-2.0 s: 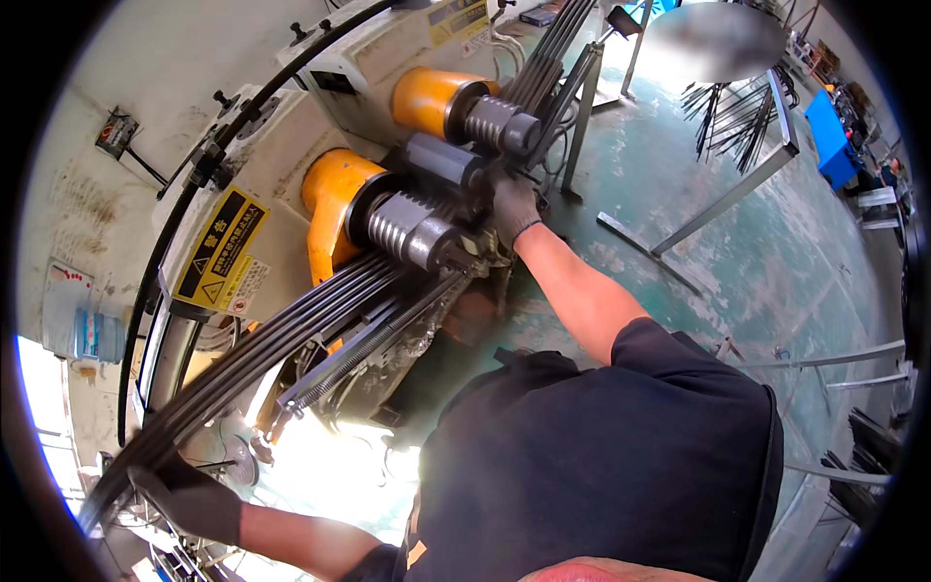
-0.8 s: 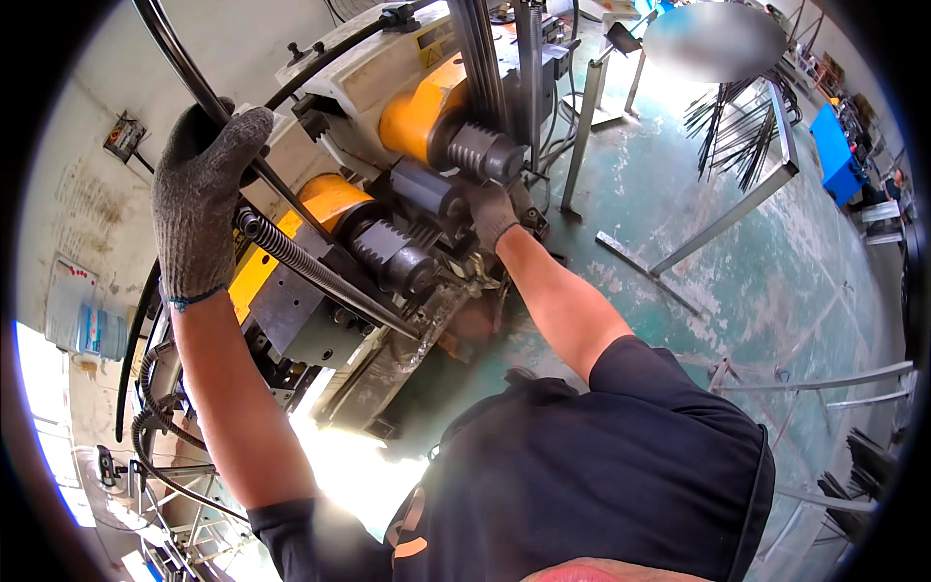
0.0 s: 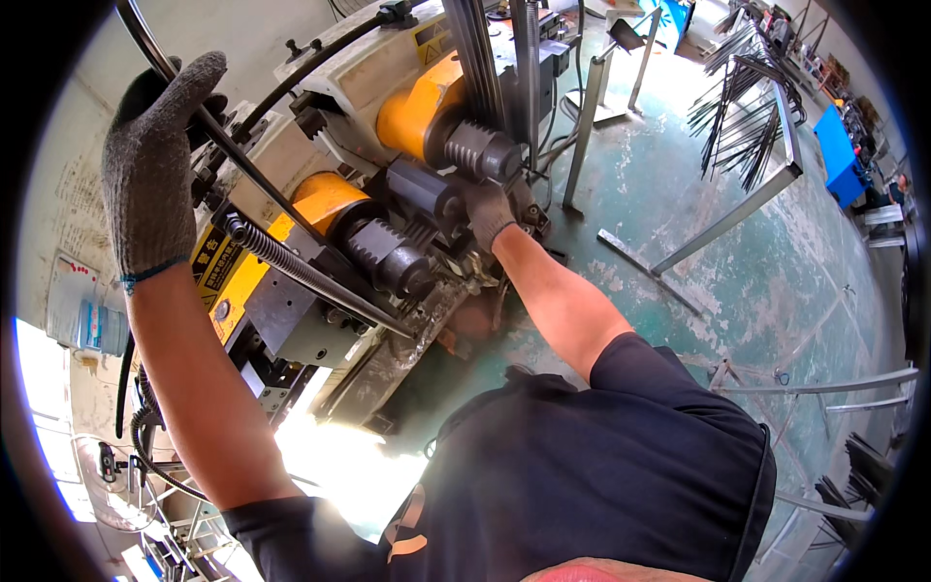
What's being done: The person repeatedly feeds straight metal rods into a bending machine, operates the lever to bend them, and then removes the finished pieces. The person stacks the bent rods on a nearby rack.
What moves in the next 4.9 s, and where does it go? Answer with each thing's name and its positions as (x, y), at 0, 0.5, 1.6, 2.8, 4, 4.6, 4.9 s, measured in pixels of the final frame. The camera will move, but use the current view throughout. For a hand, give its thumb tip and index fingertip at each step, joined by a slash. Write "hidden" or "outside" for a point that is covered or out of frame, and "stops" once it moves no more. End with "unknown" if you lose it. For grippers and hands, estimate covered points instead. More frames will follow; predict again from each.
bundle of dark metal rods: (454, 236) (453, 237) (469, 211) (766, 271) hidden hidden hidden
left hand: (217, 71)/(194, 79) (186, 81)/(176, 81) (186, 150)/(175, 133) (519, 379)/(522, 359) (587, 531)/(571, 532) outside outside
right hand: (452, 180)/(453, 181) (452, 183)/(453, 185) (452, 202)/(452, 200) (773, 208)/(768, 213) (643, 358)/(638, 348) (538, 513)/(520, 504) (522, 580)/(496, 579)

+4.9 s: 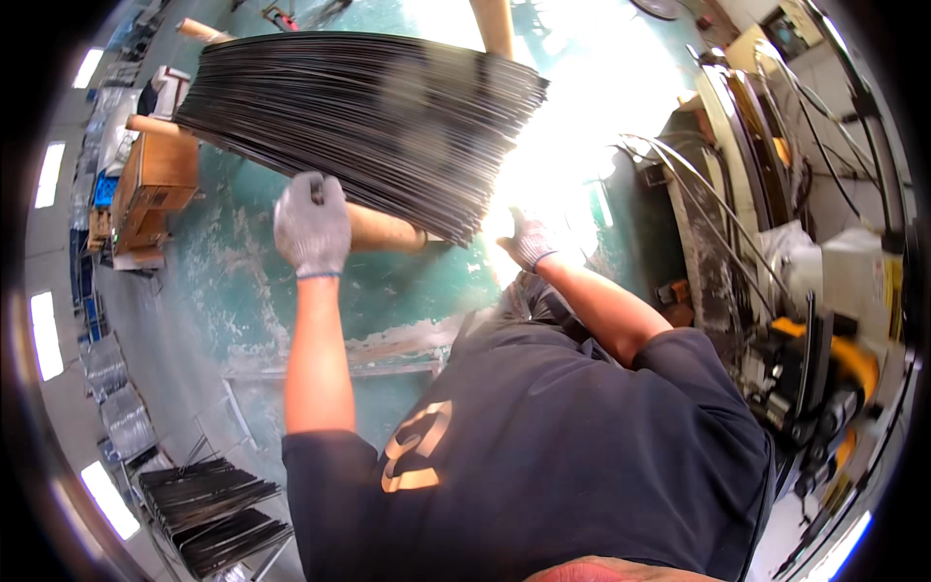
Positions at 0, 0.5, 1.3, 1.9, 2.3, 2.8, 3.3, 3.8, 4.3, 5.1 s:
bundle of dark metal rods: hidden hidden hidden (351, 136) (365, 156) (416, 203) (600, 306) (742, 393) (795, 385) (807, 392)
left hand: (329, 182)/(322, 182) (309, 185)/(309, 183) (304, 181)/(304, 176) (428, 210)/(426, 204) (402, 168)/(419, 169) (441, 192)/(444, 193) (578, 223)/(586, 208) (773, 327)/(790, 316) (799, 164)/(800, 166) (819, 216)/(822, 226)
right hand: (499, 240)/(512, 208) (442, 206)/(459, 173) (455, 194)/(464, 186) (431, 175)/(451, 184) (565, 257)/(589, 259) (650, 363)/(655, 368) (681, 443)/(682, 436) (732, 444)/(735, 436) (774, 466)/(776, 459) (801, 432)/(796, 427)

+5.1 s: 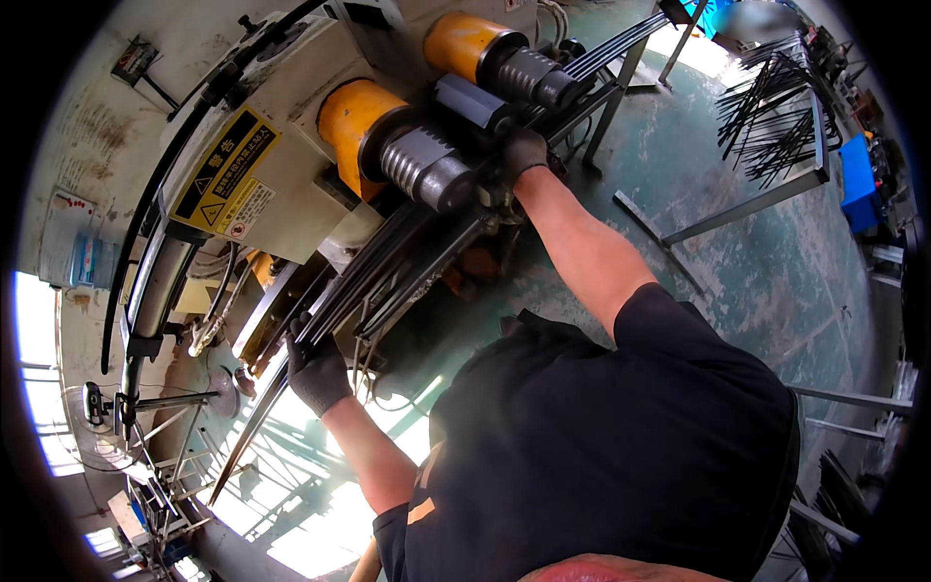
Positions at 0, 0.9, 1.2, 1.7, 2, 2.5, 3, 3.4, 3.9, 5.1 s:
bundle of dark metal rods: (451, 182) (440, 208) (429, 212) (411, 222) (399, 237) (365, 273) (422, 235) (475, 220) (486, 233) (491, 139)
left hand: (287, 342)/(290, 325) (268, 365)/(269, 351) (295, 334)/(300, 318) (263, 396)/(262, 369) (228, 470)/(226, 449) (214, 469)/(214, 456) (214, 474)/(214, 455) (248, 473)/(251, 452) (353, 378)/(349, 376) (252, 399)/(248, 373)
right hand: (497, 124)/(497, 131) (573, 190)/(566, 195) (567, 203)/(561, 209) (557, 239)/(555, 249) (571, 275)/(570, 290) (553, 329)/(552, 325) (510, 322)/(518, 326) (501, 300)/(503, 296) (529, 270)/(527, 261) (531, 127)/(518, 128)

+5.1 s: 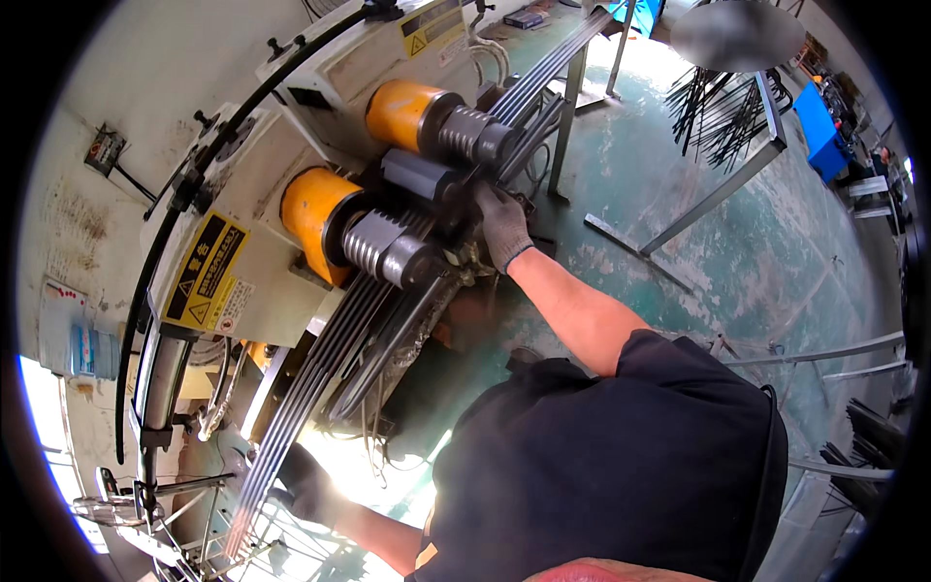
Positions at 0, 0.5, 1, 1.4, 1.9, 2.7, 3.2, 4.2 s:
bundle of dark metal rods: (444, 204) (457, 211) (455, 223) (453, 221) (453, 221) (458, 222) (463, 215) (457, 227)
left hand: (268, 480)/(260, 456) (129, 416)/(129, 392) (169, 191)/(175, 161) (232, 93)/(202, 94) (225, 93)/(202, 92) (258, 19)/(242, 28) (242, 87)/(199, 72) (162, 160)/(161, 161)
right hand: (480, 183)/(469, 186) (455, 166)/(448, 162) (452, 164)/(444, 165) (444, 162)/(444, 168) (444, 163)/(448, 176) (449, 173)/(441, 171) (451, 186)/(445, 188) (434, 210)/(428, 215)

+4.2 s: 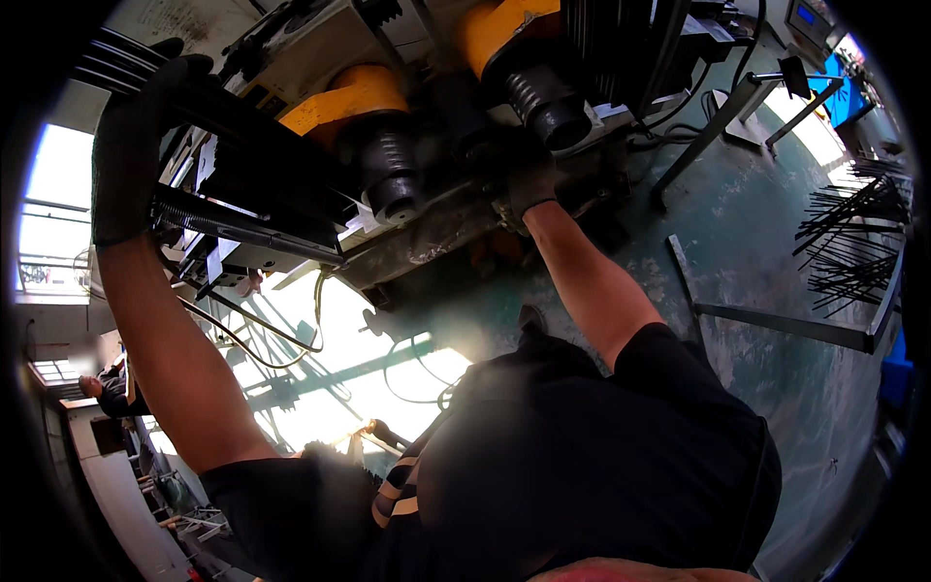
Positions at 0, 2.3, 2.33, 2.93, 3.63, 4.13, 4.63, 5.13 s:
left hand: (174, 67)/(190, 52) (395, 541)/(382, 538) (383, 554)/(370, 551) outside outside outside (362, 529)/(365, 524) (356, 536)/(355, 535)
right hand: (504, 145)/(498, 146) (563, 371)/(562, 354) (546, 377)/(545, 360) (398, 509)/(372, 493) (394, 510)/(395, 502) (381, 513)/(384, 507) (375, 471)/(374, 455) (435, 419)/(442, 416)

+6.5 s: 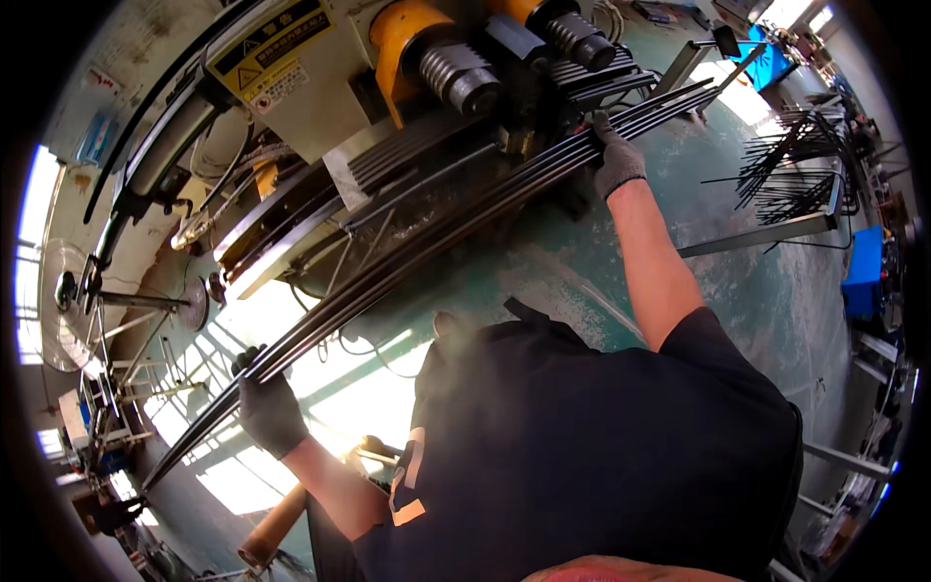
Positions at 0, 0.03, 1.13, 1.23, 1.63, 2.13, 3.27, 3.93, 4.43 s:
bundle of dark metal rods: (465, 221) (461, 200) (482, 114) (485, 114) (476, 130) (445, 142) (412, 154) (494, 183) (510, 196)
left hand: (247, 375)/(246, 355) (247, 360)/(246, 342) (248, 258)/(252, 247) (253, 246)/(259, 233) (251, 247)/(258, 232) (274, 232)/(283, 219) (164, 366)/(167, 351) (193, 387)/(201, 364) (345, 312)/(341, 305)
right hand: (597, 113)/(589, 120) (596, 108)/(589, 116) (532, 79)/(522, 92) (539, 81)/(526, 93) (579, 126)/(565, 129) (556, 162)/(552, 165) (524, 302)/(527, 300) (502, 253)/(505, 246) (526, 234)/(526, 230)

